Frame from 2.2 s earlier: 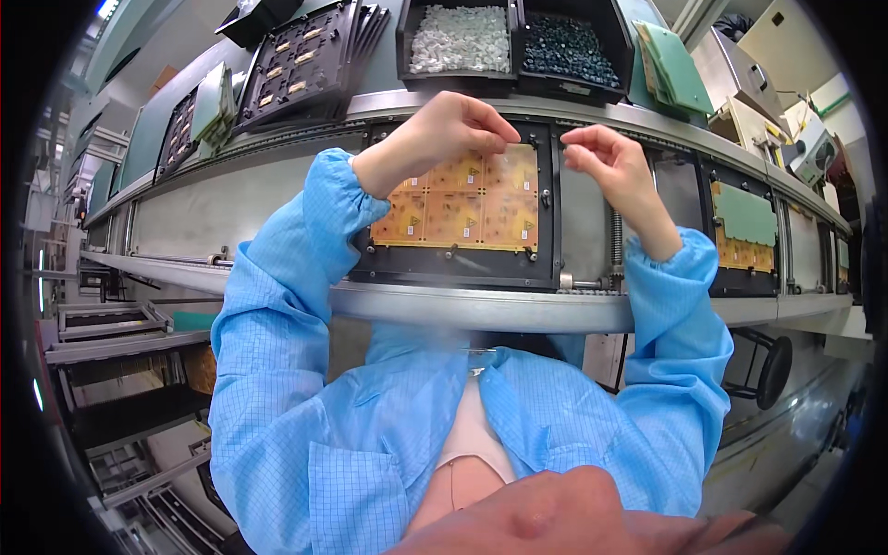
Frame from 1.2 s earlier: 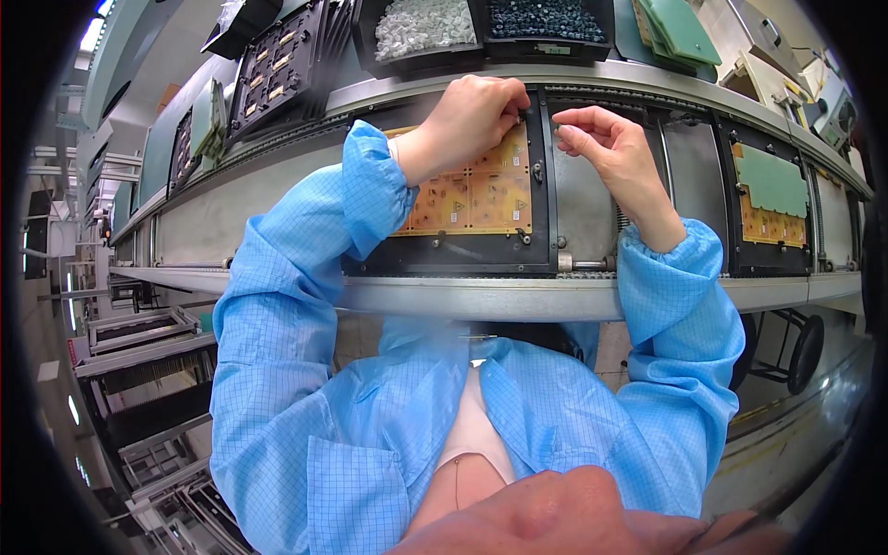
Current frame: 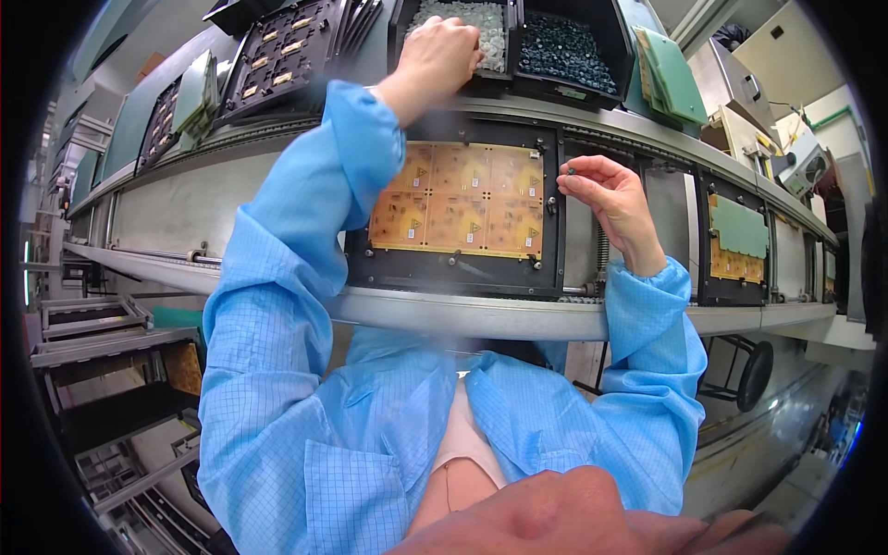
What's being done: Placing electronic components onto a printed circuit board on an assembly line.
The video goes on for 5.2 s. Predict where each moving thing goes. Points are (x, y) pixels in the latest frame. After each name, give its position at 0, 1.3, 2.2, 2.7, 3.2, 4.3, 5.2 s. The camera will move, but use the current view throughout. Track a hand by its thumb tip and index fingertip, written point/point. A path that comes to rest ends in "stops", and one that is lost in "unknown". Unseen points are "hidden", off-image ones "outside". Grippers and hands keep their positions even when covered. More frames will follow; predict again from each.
small white connector: hidden (454, 65) (439, 105) (488, 159) hidden hidden (558, 215)
small dark capacitor: hidden hidden hidden hidden (570, 77) (582, 154) (592, 218)
left hand: (476, 52)/(468, 46) (454, 66)/(458, 61) (441, 108)/(447, 102) (482, 159)/(495, 154) (545, 201)/(553, 195) (545, 203)/(550, 195) (475, 68)/(466, 58)
right hand: (573, 181)/(567, 162) (577, 171)/(572, 162) (582, 144)/(576, 135) (571, 60)/(573, 55) (577, 80)/(583, 77) (586, 155)/(590, 149) (602, 223)/(592, 208)

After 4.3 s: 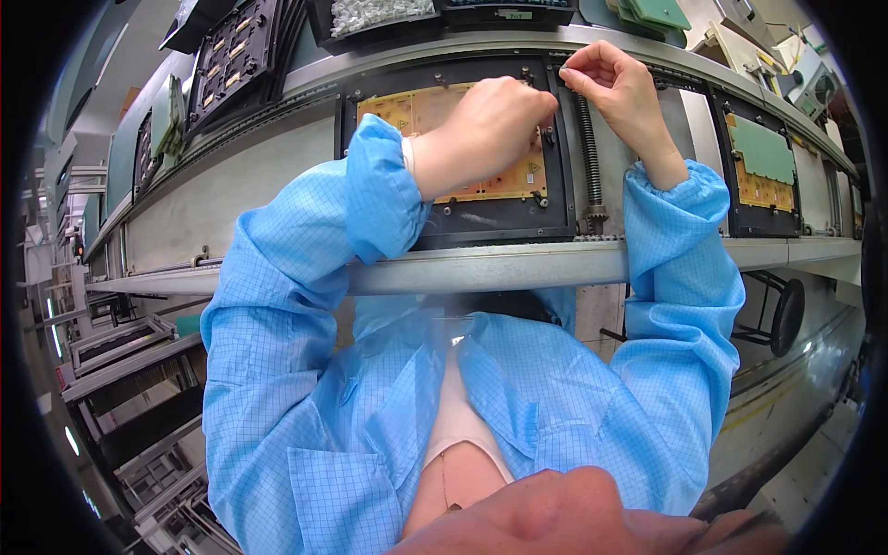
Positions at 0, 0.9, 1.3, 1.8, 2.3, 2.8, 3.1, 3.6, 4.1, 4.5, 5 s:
small dark capacitor: (561, 72) (585, 139) (575, 146) (561, 147) stops
small white connector: hidden hidden hidden hidden hidden (395, 63) (399, 60) (400, 79) (412, 118) (424, 137) (425, 130)
left hand: (530, 131)/(534, 123) (432, 10)/(422, 4) (424, 11)/(422, 6) (396, 49)/(394, 49) (387, 55)/(388, 59) (383, 68)/(392, 66) (389, 63)/(396, 67) (383, 87)/(397, 79) (398, 129)/(406, 118) (409, 140)/(416, 132) (413, 125)/(422, 120)
right hand: (566, 73)/(569, 65) (596, 144)/(583, 129) (585, 154)/(577, 143) (574, 148)/(569, 140) (576, 147)/(568, 134) (571, 213)/(565, 201) (538, 322)/(545, 316) (541, 315)/(549, 319) (547, 326)/(548, 315) outside outside

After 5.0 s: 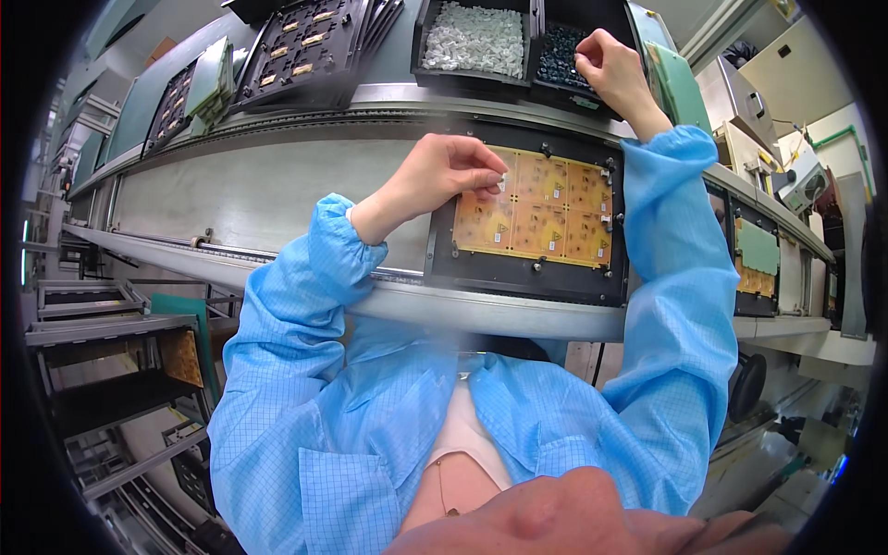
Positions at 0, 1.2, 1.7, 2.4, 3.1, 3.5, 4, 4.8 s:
small white connector: (501, 182) (559, 163) stops
small dark capacitor: (579, 54) (615, 164) (614, 165) (596, 166) (561, 194) (553, 169) (549, 169) (560, 120)
small white connector: hidden hidden hidden hidden (492, 108) (485, 132) (479, 129) (473, 223)
left hand: (497, 176)/(502, 173) (555, 163)/(553, 161) (555, 161)/(552, 157) (492, 66)/(491, 59) (485, 110)/(489, 101) (476, 133)/(482, 127) (469, 132)/(476, 126) (463, 227)/(465, 223)
right hand: (577, 54)/(583, 49) (608, 164)/(605, 157) (607, 166)/(604, 159) (599, 171)/(590, 158) (576, 198)/(573, 191) (574, 175)/(569, 167) (574, 173)/(567, 164) (584, 132)/(581, 124)

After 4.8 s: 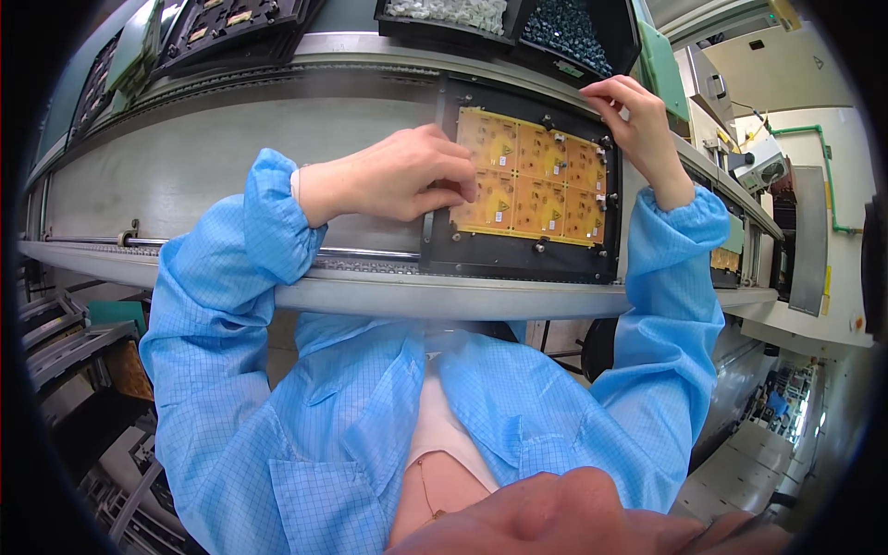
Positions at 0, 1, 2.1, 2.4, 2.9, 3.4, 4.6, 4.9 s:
small dark capacitor: (581, 92) (666, 190) (647, 136) (646, 135) (649, 142) stops
small white connector: (469, 201) (662, 204) (647, 136) (649, 136) (643, 128) (632, 139) (628, 173) (624, 175)
left hand: (456, 205)/(459, 200) (603, 180)/(610, 170) (606, 124)/(604, 114) (609, 124)/(608, 117) (594, 116)/(597, 107) (579, 123)/(579, 113) (579, 155)/(573, 147) (580, 156)/(576, 148)
right hand: (593, 104)/(590, 95) (632, 176)/(624, 161) (636, 133)/(635, 126) (634, 130)/(637, 128) (649, 119)/(648, 114) (648, 25)/(649, 20) (645, 134)/(639, 121) (636, 140)/(628, 130)

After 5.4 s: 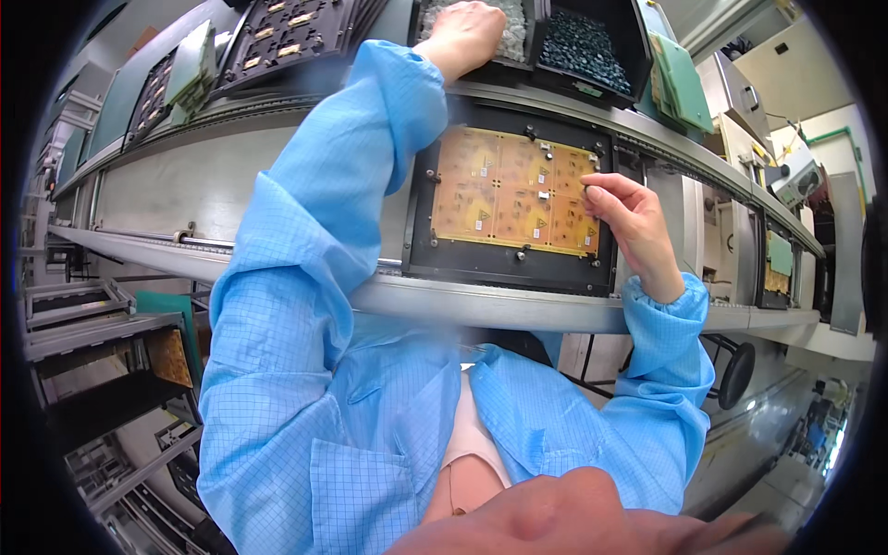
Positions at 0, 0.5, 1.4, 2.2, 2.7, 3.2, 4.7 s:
small dark capacitor: (584, 186) (562, 204) (540, 201) (559, 200) stops
small white connector: hidden hidden (490, 57) (498, 135) (509, 136) (507, 133) (521, 136)
small dark capacitor: hidden hidden hidden hidden (563, 23) (558, 58) (516, 148)
left hand: (490, 35)/(483, 28) (476, 37)/(472, 39) (490, 62)/(489, 53) (493, 136)/(497, 132) (503, 134)/(501, 130) (497, 131)/(493, 129) (488, 80)/(494, 74)
right hand: (593, 192)/(583, 181) (580, 210)/(574, 201) (581, 209)/(574, 201) (562, 41)/(570, 32) (579, 34)/(573, 27) (576, 69)/(563, 58) (550, 155)/(546, 145)

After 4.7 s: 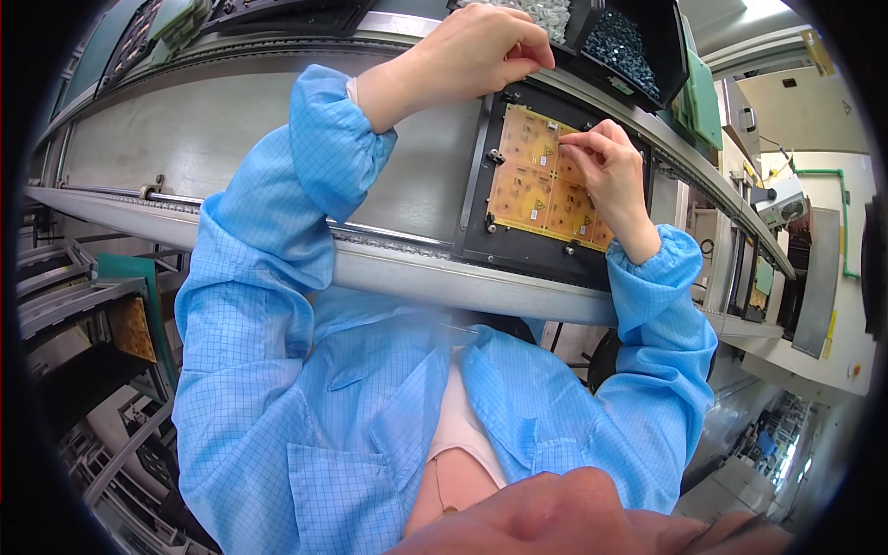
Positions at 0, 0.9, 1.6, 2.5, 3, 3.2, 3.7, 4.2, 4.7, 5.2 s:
small dark capacitor: (561, 143) (561, 134) (588, 151) (588, 151) (588, 151) (588, 151) (588, 151) (588, 151) (588, 151) hidden
small white connector: (547, 68) (538, 83) (571, 160) (563, 178) (580, 191) (580, 191) (580, 191) (580, 191) (580, 191) hidden
small dark capacitor: hidden hidden hidden (597, 107) (614, 170) (611, 185) (609, 192) (587, 193) (590, 196) hidden
left hand: (538, 65)/(544, 61) (532, 83)/(536, 80) (530, 154)/(539, 151) (526, 160)/(531, 156) (529, 144)/(535, 137) (507, 93)/(517, 88) (532, 110)/(525, 102) (518, 143)/(525, 134) (514, 138)/(525, 131) (343, 8)/outside
right hand: (569, 147)/(567, 136) (573, 140)/(570, 129) (594, 37)/(594, 28) (607, 109)/(603, 106) (622, 172)/(613, 171) (618, 186)/(608, 186) (620, 190)/(602, 185) (597, 199)/(594, 191) (600, 202)/(598, 192) (654, 195)/(654, 190)

